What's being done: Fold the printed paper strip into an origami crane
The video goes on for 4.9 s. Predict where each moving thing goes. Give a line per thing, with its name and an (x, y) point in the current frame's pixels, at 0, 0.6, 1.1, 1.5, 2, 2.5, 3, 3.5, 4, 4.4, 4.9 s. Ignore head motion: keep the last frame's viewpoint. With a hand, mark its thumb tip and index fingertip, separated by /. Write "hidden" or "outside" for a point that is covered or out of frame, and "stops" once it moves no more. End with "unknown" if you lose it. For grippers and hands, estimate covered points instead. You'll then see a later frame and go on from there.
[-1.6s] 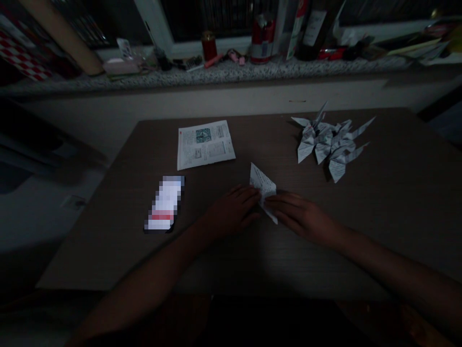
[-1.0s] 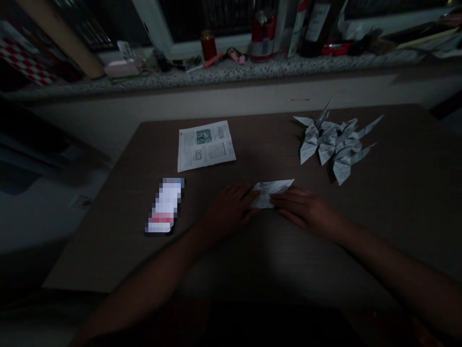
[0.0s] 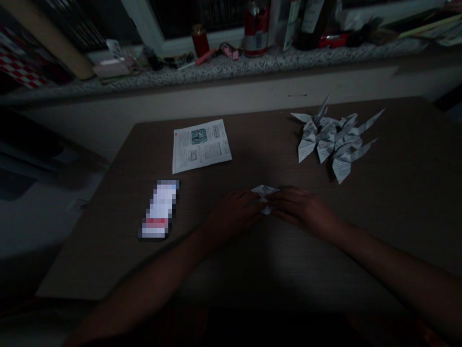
left hand: (260, 215)/(266, 205) (262, 213)/(265, 208) (261, 205)/(261, 203) (262, 205)/(262, 202) (260, 214)/(264, 205) (260, 216)/(264, 205) (259, 217)/(265, 206) (242, 222)/(255, 205) (256, 223)/(260, 206) (252, 220)/(260, 207) (252, 216)/(258, 209)
right hand: (275, 212)/(266, 207) (276, 211)/(268, 208) (274, 206)/(267, 203) (274, 207)/(266, 204) (274, 208)/(267, 207) (277, 213)/(265, 207) (278, 218)/(266, 206) (280, 215)/(267, 206) (285, 222)/(267, 204) (296, 220)/(279, 204) (282, 211)/(274, 205)

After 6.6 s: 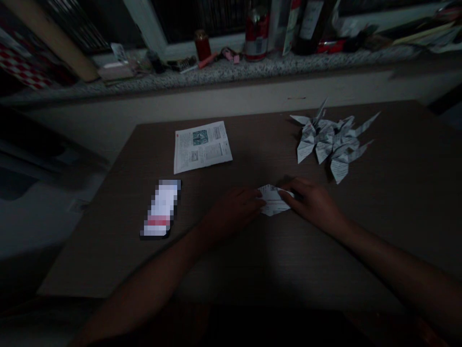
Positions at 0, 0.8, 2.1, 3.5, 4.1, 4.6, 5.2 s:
left hand: (259, 212)/(264, 204) (261, 212)/(265, 201) (262, 199)/(262, 199) (258, 209)/(264, 202) (264, 212)/(269, 205) (264, 209)/(267, 206) (265, 206)/(265, 205)
right hand: (281, 192)/(281, 195) (279, 208)/(271, 200) (275, 200)/(271, 198) (278, 210)/(268, 201) (280, 208)/(273, 205) (279, 208)/(275, 207) (277, 205)/(274, 204)

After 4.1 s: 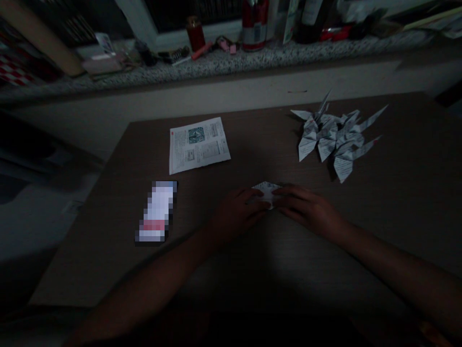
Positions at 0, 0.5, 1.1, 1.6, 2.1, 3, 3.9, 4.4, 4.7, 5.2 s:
left hand: (264, 213)/(269, 206) (264, 210)/(267, 206) (265, 207)/(265, 206) (264, 205)/(264, 204) (263, 217)/(269, 205) (259, 225)/(268, 206) stops
right hand: (281, 209)/(273, 206) (279, 209)/(275, 208) (277, 206)/(274, 205) (279, 207)/(272, 206) (278, 206)/(272, 204) (285, 219)/(270, 202) stops

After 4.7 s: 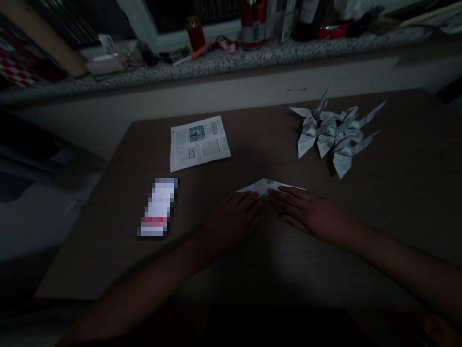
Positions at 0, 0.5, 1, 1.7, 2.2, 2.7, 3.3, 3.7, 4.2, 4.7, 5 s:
left hand: (259, 218)/(267, 199) (260, 218)/(267, 199) (260, 219)/(266, 199) (259, 220)/(266, 200) (259, 220)/(265, 200) (259, 220)/(265, 200) (249, 221)/(257, 200) (250, 215)/(256, 200) (253, 212)/(263, 198) (251, 212)/(261, 198) (248, 210)/(257, 199)
right hand: (283, 214)/(268, 199) (282, 215)/(268, 199) (282, 215)/(267, 199) (282, 215)/(267, 199) (282, 214)/(267, 200) (282, 214)/(268, 199) (282, 215)/(268, 198) (282, 216)/(268, 199) (291, 212)/(274, 198) (296, 211)/(280, 198) (295, 213)/(280, 199)

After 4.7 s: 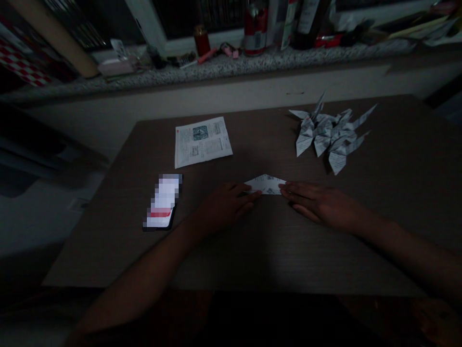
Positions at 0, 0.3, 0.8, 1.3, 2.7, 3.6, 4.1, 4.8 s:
partly folded printed paper: (266, 184) (266, 185) (265, 184) (265, 191) stops
left hand: (252, 206)/(261, 194) (249, 204)/(257, 195) (252, 206)/(260, 193) (255, 204)/(257, 188) (258, 206)/(264, 200) (263, 199)/(263, 198) (261, 204)/(266, 199) (255, 206)/(265, 199)
right hand: (294, 206)/(280, 194) (293, 208)/(279, 194) (290, 210)/(277, 195) (275, 230)/(258, 214) (277, 205)/(271, 202) (275, 198)/(272, 196) (275, 198)/(270, 197) (278, 205)/(267, 202)

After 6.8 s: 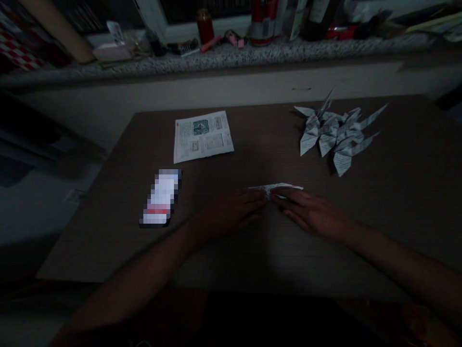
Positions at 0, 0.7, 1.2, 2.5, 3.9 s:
left hand: (260, 220)/(270, 203) (261, 217)/(269, 202) (261, 218)/(269, 202) (267, 214)/(270, 188) (263, 194)/(269, 188)
right hand: (284, 212)/(269, 199) (296, 212)/(283, 195) (267, 215)/(261, 183) (284, 197)/(279, 171) (276, 193)/(267, 186)

